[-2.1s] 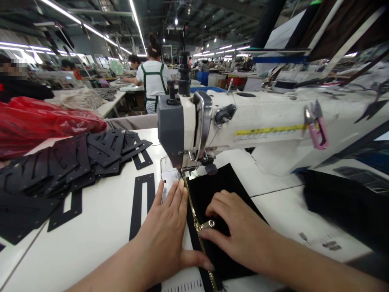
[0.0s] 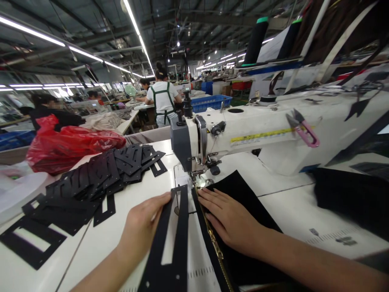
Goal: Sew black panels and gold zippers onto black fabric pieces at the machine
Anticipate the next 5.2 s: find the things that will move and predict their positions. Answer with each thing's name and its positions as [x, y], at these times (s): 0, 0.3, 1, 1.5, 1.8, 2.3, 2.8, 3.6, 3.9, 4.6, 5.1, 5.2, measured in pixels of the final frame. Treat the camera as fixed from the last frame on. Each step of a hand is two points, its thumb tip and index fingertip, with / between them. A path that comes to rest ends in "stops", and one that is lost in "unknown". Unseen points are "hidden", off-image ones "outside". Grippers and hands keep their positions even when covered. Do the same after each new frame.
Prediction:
black slotted rectangular panel: [171, 235] [205, 233] [201, 220] [202, 222] [205, 222] [204, 216] [205, 206] [206, 207] [207, 210] [205, 206] [204, 199] [204, 197]
black fabric piece with gold zipper: [240, 225] [240, 222] [240, 210] [241, 214] [240, 214] [238, 207] [233, 191] [234, 191] [233, 193] [234, 192] [230, 183] [230, 181]
left hand: [165, 205]/[174, 198] [194, 211]/[200, 209] [194, 215]/[202, 201] [192, 212]/[200, 202] [193, 211]/[203, 202] [195, 210]/[202, 201] [194, 199]/[201, 191] [196, 198]/[203, 190] [198, 194]/[203, 189] [197, 205]/[204, 201] [196, 190]/[201, 188] [197, 189]/[201, 186]
right hand: [210, 213]/[197, 200] [212, 211]/[200, 195] [208, 212]/[197, 190] [209, 211]/[200, 190] [214, 216]/[199, 195] [216, 216]/[199, 198] [214, 203]/[196, 185] [215, 204]/[198, 187] [214, 200]/[197, 185] [217, 208]/[198, 192] [209, 194]/[193, 182] [207, 192]/[192, 181]

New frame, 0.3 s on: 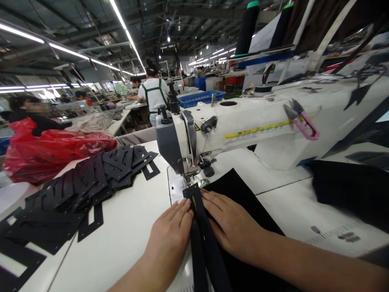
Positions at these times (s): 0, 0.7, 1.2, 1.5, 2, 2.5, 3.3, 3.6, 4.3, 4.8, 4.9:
black slotted rectangular panel: [202, 240] [197, 226] [198, 227] [201, 228] [200, 221] [201, 209] [202, 211] [203, 214] [201, 210] [200, 203] [199, 200]
black fabric piece with gold zipper: [238, 227] [238, 213] [239, 217] [238, 217] [236, 210] [229, 192] [231, 193] [230, 194] [231, 193] [226, 184] [227, 181]
left hand: [188, 218]/[195, 214] [189, 222]/[197, 205] [187, 218]/[195, 206] [188, 218]/[198, 207] [190, 217]/[197, 206] [188, 204]/[196, 194] [190, 202]/[198, 193] [192, 198]/[198, 192] [192, 211]/[199, 205] [190, 195]/[196, 191] [191, 193]/[196, 189]
right hand: [208, 216]/[194, 200] [204, 218]/[192, 194] [205, 217]/[195, 194] [210, 221]/[194, 199] [213, 221]/[194, 202] [210, 206]/[191, 188] [211, 207]/[192, 190] [210, 203]/[191, 188] [214, 212]/[193, 196] [204, 197]/[187, 185] [202, 195]/[186, 184]

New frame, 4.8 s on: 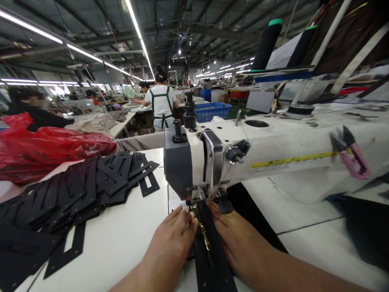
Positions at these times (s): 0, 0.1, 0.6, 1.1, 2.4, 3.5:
black slotted rectangular panel: [205, 237] [205, 232] [203, 223] [204, 226] [199, 213] [198, 204]
black fabric piece with gold zipper: [243, 219] [243, 215] [242, 209] [241, 211] [239, 205] [234, 196]
left hand: [197, 229]/[203, 223] [197, 225]/[202, 219] [191, 241]/[203, 230] [197, 238]/[206, 230] [195, 233]/[203, 225] [193, 218]/[196, 218]
right hand: [213, 231]/[192, 212] [210, 228]/[191, 210] [209, 231]/[201, 234] [207, 214]/[206, 220] [216, 228]/[200, 229] [212, 208]/[201, 211]

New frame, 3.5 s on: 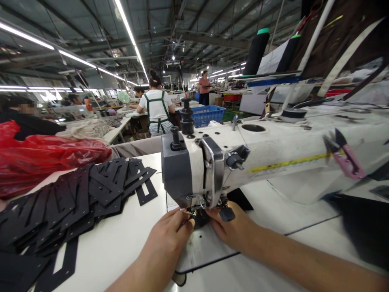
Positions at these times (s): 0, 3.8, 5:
black slotted rectangular panel: [198, 211] [220, 212] [232, 205]
black fabric piece with gold zipper: [234, 201] [259, 265] [254, 263]
left hand: [193, 227]/[197, 226] [196, 244]/[202, 236] [193, 236]/[201, 226]

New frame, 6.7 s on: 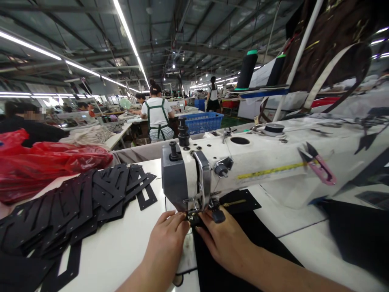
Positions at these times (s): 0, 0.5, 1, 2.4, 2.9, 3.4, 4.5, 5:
black slotted rectangular panel: [224, 207] [204, 253] [228, 254] [216, 260] [217, 259] [205, 270] [208, 273] [207, 266]
black fabric piece with gold zipper: [240, 251] [220, 253] [225, 283] [237, 250] [243, 250] [243, 265] [250, 264] [240, 253]
left hand: [185, 223]/[192, 226] [187, 245]/[194, 241] outside/[228, 284] [207, 263]/[212, 261] [205, 260]/[214, 255] outside [193, 252]/[199, 253] [188, 255]/[198, 230]

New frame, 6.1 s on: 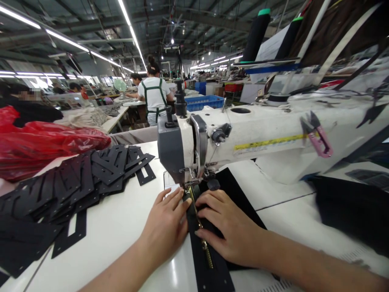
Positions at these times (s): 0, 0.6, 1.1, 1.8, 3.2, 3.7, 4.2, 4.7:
black slotted rectangular panel: [202, 231] [202, 235] [200, 229] [197, 214] [196, 210] [197, 208] [196, 206] [195, 204]
black fabric piece with gold zipper: [232, 217] [234, 217] [234, 217] [229, 204] [224, 198] [222, 199] [225, 195] [223, 188]
left hand: [185, 216]/[195, 203] [187, 227]/[197, 217] [190, 235]/[197, 222] [189, 216]/[196, 207] [190, 222]/[200, 213] [189, 221]/[201, 208] [185, 223]/[196, 209] [188, 213]/[190, 215]
right hand: [200, 229]/[197, 223] [207, 242]/[196, 226] [208, 231]/[196, 211] [203, 211]/[192, 198] [196, 195]/[198, 197] [196, 192]/[196, 192] [198, 202]/[198, 195] [203, 213]/[195, 213]

